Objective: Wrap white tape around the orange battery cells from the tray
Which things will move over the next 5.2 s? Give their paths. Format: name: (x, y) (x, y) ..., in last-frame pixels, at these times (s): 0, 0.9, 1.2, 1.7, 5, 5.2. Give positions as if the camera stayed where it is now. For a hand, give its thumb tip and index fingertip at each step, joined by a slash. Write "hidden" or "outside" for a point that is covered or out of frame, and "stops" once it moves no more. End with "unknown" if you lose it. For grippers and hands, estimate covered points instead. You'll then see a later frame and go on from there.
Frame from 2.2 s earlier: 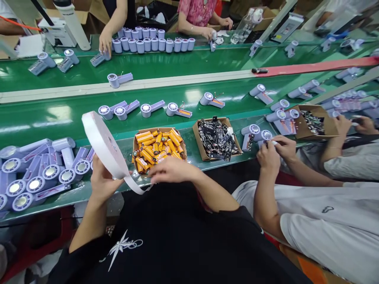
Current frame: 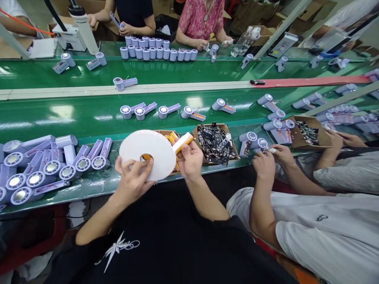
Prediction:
white tape roll: (147, 155) (166, 156) stops
orange battery cell: (183, 143) (224, 126) (225, 102) (183, 109) (202, 120) (202, 120)
lavender fan housing: (168, 110) (179, 104) (174, 115) (175, 116) (196, 114) (196, 114)
left hand: (150, 178)/(155, 162) (178, 113)/(176, 110) (168, 117)/(169, 118) (170, 115)/(172, 116) (138, 191)/(140, 187) (143, 197)/(146, 192)
right hand: (184, 140)/(181, 134) (225, 128)/(235, 130) (219, 108)/(227, 96) (180, 115)/(177, 109) unknown

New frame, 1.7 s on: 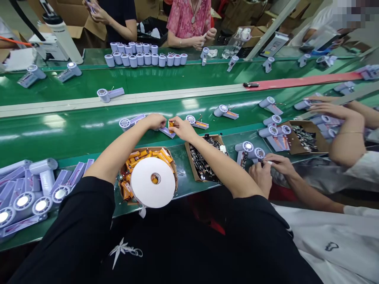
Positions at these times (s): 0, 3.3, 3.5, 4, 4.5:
orange battery cell: (171, 125) (193, 134) (193, 134) (193, 134) hidden
lavender fan housing: (165, 130) (187, 126) (187, 126) (187, 126) hidden
left hand: (160, 128)/(162, 128) (122, 226)/(124, 222) (128, 233)/(131, 228) (138, 225)/(139, 220) (128, 211)/(127, 213)

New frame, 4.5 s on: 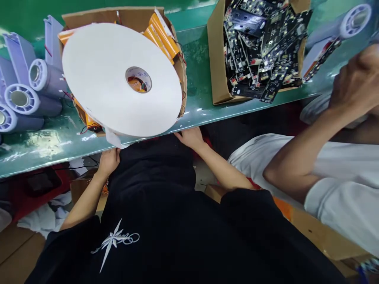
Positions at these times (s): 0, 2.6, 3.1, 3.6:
white tape backing strip: hidden hidden (269, 200) (208, 198)

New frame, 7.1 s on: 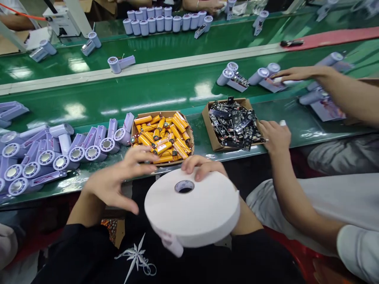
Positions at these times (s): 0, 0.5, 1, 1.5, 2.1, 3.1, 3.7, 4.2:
white tape roll: (192, 204) (172, 187) (165, 180) (168, 184) (174, 190) (145, 191) (150, 180) (146, 182)
orange battery cell: hidden hidden hidden hidden hidden (168, 128) (172, 148) (171, 167)
left hand: (137, 212)/(153, 179) (160, 196)/(163, 180) (156, 183)/(159, 171) (169, 195)/(172, 181) (165, 196)/(173, 193) (138, 193)/(135, 188) (149, 179)/(146, 170) (149, 177)/(144, 169)
right hand: (214, 194)/(193, 183) (184, 157)/(172, 155) (176, 186)/(177, 178) (189, 199)/(185, 200) (185, 219)/(185, 193) (166, 127)/(162, 126) (167, 161)/(160, 140) (172, 179)/(160, 164)

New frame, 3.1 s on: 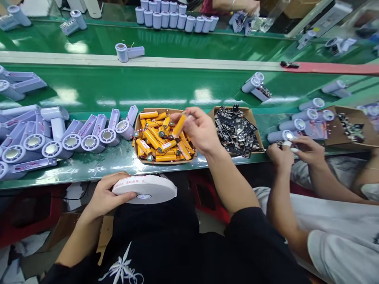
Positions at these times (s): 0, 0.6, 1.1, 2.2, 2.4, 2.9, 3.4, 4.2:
white tape roll: (145, 189) (152, 177) (147, 178) (169, 199) (157, 141) (159, 138) stops
orange battery cell: (179, 125) (186, 147) (178, 167) (327, 169) (248, 144) (223, 161) (205, 35) (160, 93)
lavender fan housing: (127, 124) (127, 124) (127, 124) (127, 124) (127, 124) (129, 118) (149, 96) (154, 100)
left hand: (139, 190)/(135, 184) (152, 176)/(149, 167) (153, 174)/(146, 166) (161, 193)/(165, 180) (156, 126)/(152, 107) (130, 131)/(127, 120) (145, 105)/(148, 102) (156, 96)/(154, 95)
right hand: (178, 123)/(172, 123) (178, 159)/(170, 136) (177, 178)/(166, 161) (250, 165)/(275, 137) (240, 150)/(267, 125) (221, 163)/(229, 153) (192, 65)/(209, 41) (161, 100)/(157, 95)

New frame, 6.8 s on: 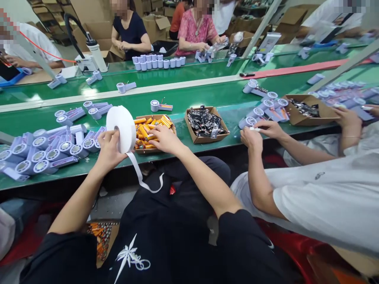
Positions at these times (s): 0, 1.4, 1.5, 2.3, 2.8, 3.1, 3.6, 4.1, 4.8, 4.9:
white tape roll: (121, 129) (129, 136) (129, 137) (157, 163) (142, 134) stops
orange battery cell: (150, 137) (149, 123) (149, 124) (195, 109) (162, 153) (159, 156) (157, 164) (156, 164) (174, 150) (170, 145)
lavender fan housing: (99, 111) (99, 111) (99, 111) (99, 111) (99, 111) (99, 111) (99, 111) (99, 111) (132, 104) (136, 107)
left hand: (131, 150)/(121, 131) (125, 148)/(133, 139) (125, 147)/(133, 139) (148, 166)/(155, 155) (156, 153)/(165, 146) (152, 154)/(158, 151) (150, 165)/(145, 165) (161, 152)/(159, 156) (132, 110)/(132, 110) (133, 112)/(136, 113)
right hand: (150, 142)/(147, 134) (147, 124)/(141, 120) (149, 123)/(143, 119) (191, 107)/(200, 107) (158, 164)/(160, 152) (155, 166)/(154, 153) (155, 176)/(150, 159) (154, 175)/(154, 170) (176, 148)/(174, 145) (172, 142)/(172, 139)

